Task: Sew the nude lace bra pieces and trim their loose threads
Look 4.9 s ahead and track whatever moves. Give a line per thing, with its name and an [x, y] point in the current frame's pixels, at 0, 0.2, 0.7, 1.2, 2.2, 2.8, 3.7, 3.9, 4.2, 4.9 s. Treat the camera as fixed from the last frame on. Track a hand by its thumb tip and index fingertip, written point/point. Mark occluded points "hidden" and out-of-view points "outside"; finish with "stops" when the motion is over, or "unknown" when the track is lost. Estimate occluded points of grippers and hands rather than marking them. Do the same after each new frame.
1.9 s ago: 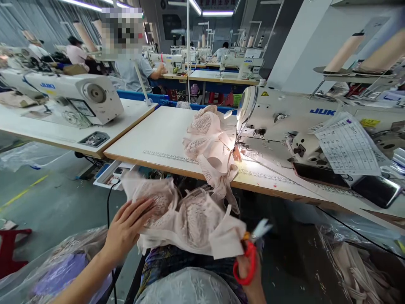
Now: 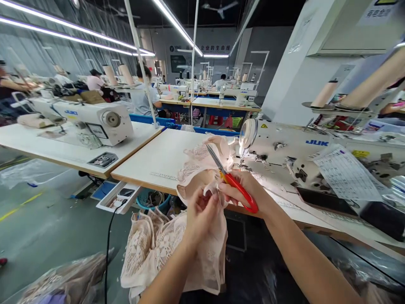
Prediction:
red and yellow handled scissors: [230, 180] [251, 184] [236, 215] [247, 224] [280, 250] [263, 236] [295, 224] [321, 225] [302, 234] [278, 240]
nude lace bra: [209, 232] [230, 234] [235, 259] [223, 263] [238, 242] [231, 239] [255, 230] [256, 244] [254, 261] [252, 252]
left hand: [221, 190]/[216, 196] [247, 200]/[242, 204] [231, 231]/[227, 236] [222, 246]/[214, 254] [245, 227]/[238, 235] [240, 220]/[237, 227] [256, 204]/[266, 210] [265, 205]/[273, 210] [273, 229]/[265, 237] [257, 230]/[249, 239]
right hand: [212, 189]/[222, 191] [236, 196]/[241, 197] [231, 221]/[236, 222] unknown

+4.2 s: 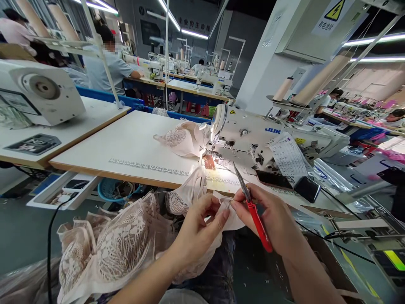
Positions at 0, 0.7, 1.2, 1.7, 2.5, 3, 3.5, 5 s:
red and yellow handled scissors: [252, 208] [235, 215] [238, 223] [236, 233] [222, 229] [229, 226] [224, 233] [216, 217]
nude lace bra: [212, 236] [212, 231] [206, 227] [203, 232] [198, 224] [203, 227] [202, 224] [184, 233]
left hand: [229, 206]/[223, 215] [219, 209]/[213, 218] [203, 214]/[200, 221] [198, 226]/[203, 227] [193, 222]/[190, 207] [203, 219]/[204, 224] [205, 212]/[203, 220] [187, 215]/[185, 223]
right hand: [230, 201]/[241, 206] [219, 210]/[229, 216] [220, 219]/[223, 223] [221, 224]/[227, 232] [216, 224]/[218, 223] [216, 222]/[216, 219] [214, 229]/[216, 220] [205, 224]/[219, 218]

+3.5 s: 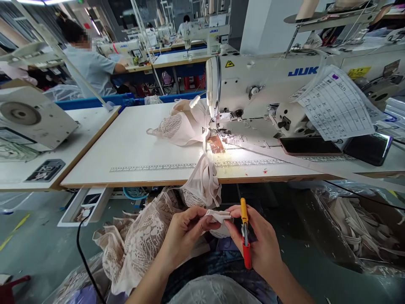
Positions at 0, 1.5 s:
red and yellow handled scissors: [245, 232] [230, 216]
nude lace bra: [214, 226] [190, 247]
left hand: [213, 216]/[215, 221] [189, 227]/[193, 231]
right hand: [233, 227]/[232, 219] [218, 226]/[235, 216]

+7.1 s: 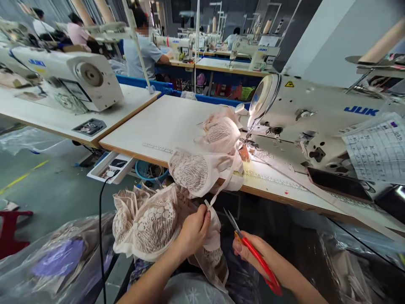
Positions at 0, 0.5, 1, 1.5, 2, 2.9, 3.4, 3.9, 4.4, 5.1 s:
red and yellow handled scissors: [247, 245] [238, 231] [302, 222] [305, 235] [283, 235] [267, 232] [266, 243] [271, 238] [239, 226] [248, 217]
nude lace bra: [210, 245] [215, 248] [249, 226] [265, 253] [248, 256] [222, 248] [221, 244] [222, 238] [214, 227] [214, 226]
left hand: [210, 212]/[206, 220] [216, 215]/[210, 226] [262, 211]/[264, 225] [270, 226]/[268, 234] [254, 225]/[248, 236] [213, 224]/[219, 227] [216, 227]/[220, 226] [214, 219]/[215, 219] [215, 228]/[230, 232] [230, 203]/[223, 212]
right hand: [232, 242]/[242, 251] [223, 232]/[243, 241] [265, 217]/[268, 217] [272, 229]/[282, 230] [252, 231]/[264, 233] [245, 231]/[248, 236] [244, 229]/[253, 237] [245, 225]/[254, 229] [241, 222]/[237, 223] [234, 215]/[234, 206]

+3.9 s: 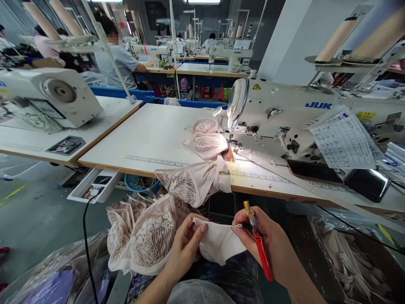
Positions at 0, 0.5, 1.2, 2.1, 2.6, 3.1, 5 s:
red and yellow handled scissors: [256, 235] [225, 228] [233, 217] [238, 222] [239, 217] [257, 223] hidden
nude lace bra: [216, 241] [207, 233] [208, 231] [204, 231] [206, 236] [208, 237] [137, 246]
left hand: [203, 225]/[206, 223] [204, 234]/[218, 236] [213, 207]/[210, 216] [210, 212]/[206, 220] [211, 216]/[205, 224] [215, 220]/[209, 230] unknown
right hand: [232, 226]/[241, 228] [227, 224]/[223, 226] [219, 218]/[220, 208] [218, 221]/[227, 219] [231, 223]/[242, 215] [239, 226]/[243, 224] unknown

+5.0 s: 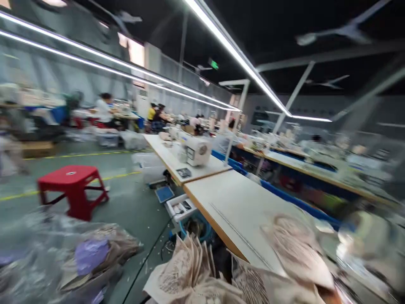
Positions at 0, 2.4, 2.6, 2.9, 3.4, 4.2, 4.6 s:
red and yellow handled scissors: hidden [286, 252] [285, 265] [305, 303] outside outside hidden
nude lace bra: [272, 287] [261, 297] [253, 289] outside outside outside outside

